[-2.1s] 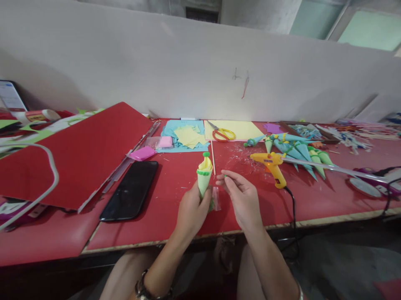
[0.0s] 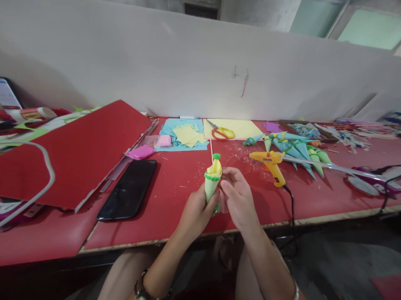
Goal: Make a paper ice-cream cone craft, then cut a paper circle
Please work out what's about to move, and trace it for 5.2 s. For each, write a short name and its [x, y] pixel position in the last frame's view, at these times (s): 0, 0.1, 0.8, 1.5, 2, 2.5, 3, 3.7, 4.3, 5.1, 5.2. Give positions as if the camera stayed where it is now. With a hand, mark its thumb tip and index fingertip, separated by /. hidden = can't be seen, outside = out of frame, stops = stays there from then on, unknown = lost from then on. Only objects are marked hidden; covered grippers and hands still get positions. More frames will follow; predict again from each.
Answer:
green and yellow paper ice-cream cone: [212, 179] [213, 179] [215, 180] [201, 174] [200, 173] [194, 172] [193, 173] [197, 174] [194, 176] stops
clear bag of green clay: [219, 205] [219, 205] [219, 205] [213, 209] [211, 208] [202, 207] [200, 207] [201, 206] [199, 210] stops
left hand: [218, 192]/[220, 195] [219, 192]/[220, 195] [223, 194]/[218, 208] [195, 174]/[202, 199] [195, 174]/[202, 197] [188, 173]/[195, 196] [187, 175]/[195, 198] [192, 176]/[196, 201] [185, 177]/[194, 202] [186, 179]/[191, 205] [185, 179]/[190, 205]
right hand: [220, 181]/[223, 174] [221, 180]/[224, 174] [222, 181]/[223, 173] [229, 193]/[223, 200] [221, 204]/[216, 205] [212, 202]/[206, 203] [208, 204]/[204, 201] [210, 193]/[205, 200] [206, 203]/[200, 206] [207, 207]/[201, 206] [206, 206]/[203, 204]

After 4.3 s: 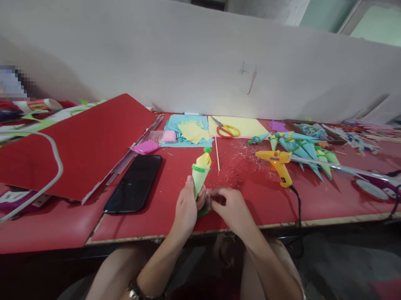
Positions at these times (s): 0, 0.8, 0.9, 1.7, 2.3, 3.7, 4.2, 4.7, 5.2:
green and yellow paper ice-cream cone: [200, 172] [199, 173] [200, 173] [204, 176] [204, 176] hidden hidden [191, 172] [194, 172]
clear bag of green clay: [205, 207] [204, 208] [204, 209] [205, 212] [206, 212] [196, 212] stops
left hand: [192, 172]/[200, 198] [192, 175]/[196, 200] [192, 175]/[195, 200] [199, 179]/[197, 202] [200, 178]/[197, 202] unknown
right hand: [211, 200]/[204, 202] [211, 203]/[206, 203] [211, 203]/[208, 201] [212, 208]/[207, 206] [211, 206]/[205, 206] [193, 209]/[193, 206] [192, 215]/[190, 209] [191, 215]/[189, 210] [194, 212]/[190, 211]

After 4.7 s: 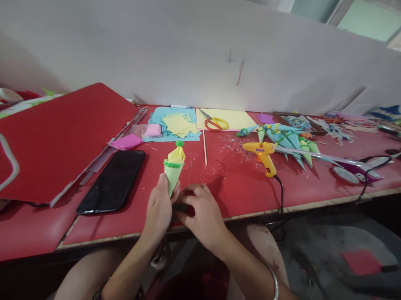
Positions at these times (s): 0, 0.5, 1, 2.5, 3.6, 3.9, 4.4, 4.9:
green and yellow paper ice-cream cone: [174, 167] [176, 168] [176, 165] [182, 160] stops
clear bag of green clay: [180, 208] [179, 210] [194, 207] stops
small piece of green clay: hidden hidden [205, 173] [198, 179] [205, 177] stops
left hand: [165, 172]/[174, 196] [168, 171]/[174, 195] [174, 170]/[176, 192] [193, 173]/[194, 180] [190, 171]/[187, 184] [190, 172]/[188, 184] [190, 171]/[190, 181] [190, 172]/[192, 181]
right hand: [175, 211]/[174, 206] [179, 209]/[175, 207] [208, 176]/[207, 171] [195, 181]/[196, 185] [203, 180]/[197, 173] [203, 178]/[197, 169] [207, 175]/[197, 178] [209, 177]/[196, 175]

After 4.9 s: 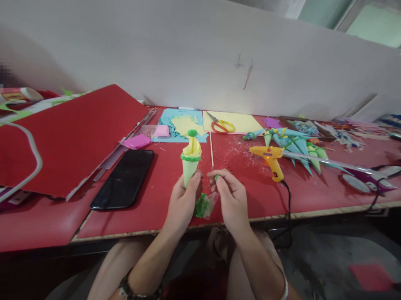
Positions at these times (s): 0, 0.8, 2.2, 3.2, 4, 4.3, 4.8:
small piece of green clay: [216, 178] [206, 178] [215, 176] [206, 177] [201, 174] [200, 173] [196, 173]
left hand: [200, 172]/[201, 181] [203, 176]/[200, 188] [208, 173]/[204, 180] [207, 172]/[198, 189] [202, 169]/[193, 189] [201, 168]/[197, 189] [200, 167]/[201, 180]
right hand: [218, 178]/[206, 175] [210, 181]/[201, 177] [217, 176]/[213, 175] [216, 176]/[218, 175] [217, 177]/[217, 167] [220, 173]/[217, 169] [217, 174]/[215, 170]

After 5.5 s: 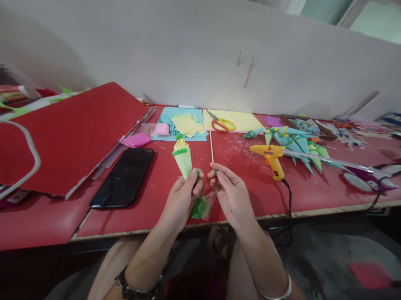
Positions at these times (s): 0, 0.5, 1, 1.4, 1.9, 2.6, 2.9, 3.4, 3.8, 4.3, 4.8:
green and yellow paper ice-cream cone: [182, 156] [185, 156] [186, 157] [188, 156] [192, 157] [206, 163] [210, 165] [209, 166] stops
small piece of green clay: [200, 173] [203, 175] [202, 174] [204, 175] [206, 180] [217, 187] [219, 192] [220, 194] [221, 195] stops
left hand: [202, 167]/[204, 180] [203, 169]/[207, 181] [204, 169]/[207, 181] [204, 169]/[207, 182] [207, 174]/[206, 193] [218, 181]/[208, 199] [222, 184]/[209, 202] [224, 186]/[211, 204] [225, 187]/[210, 206] stops
right hand: [217, 172]/[214, 167] [218, 172]/[217, 165] [220, 172]/[218, 168] [222, 171]/[223, 173] [229, 168]/[230, 171] [225, 162]/[221, 160] [221, 162]/[217, 160] [219, 165]/[218, 159] [217, 168]/[219, 155] stops

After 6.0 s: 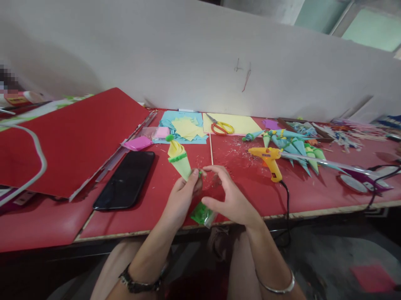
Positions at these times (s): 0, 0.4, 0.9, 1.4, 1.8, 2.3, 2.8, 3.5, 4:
green and yellow paper ice-cream cone: [179, 158] [158, 154] [176, 155] [183, 158] [184, 159] [185, 159] [183, 159] [192, 161] [210, 170]
clear bag of green clay: [204, 215] [202, 212] [207, 182] stops
small piece of green clay: [200, 173] [183, 166] [196, 175] [202, 177] [205, 176] [209, 175] [213, 173] hidden hidden
left hand: [201, 168]/[203, 180] [183, 163]/[187, 167] [198, 168]/[201, 179] [204, 170]/[196, 193] [204, 171]/[199, 193] [206, 172]/[213, 177] [206, 171]/[212, 174] [211, 175]/[215, 186] [223, 191]/[223, 206]
right hand: [203, 198]/[205, 171] [202, 234]/[191, 203] [204, 183]/[203, 166] [209, 180]/[201, 174] [214, 177]/[204, 172] [204, 184]/[198, 180] [214, 175]/[215, 172] [227, 169]/[226, 173] [220, 171]/[217, 170]

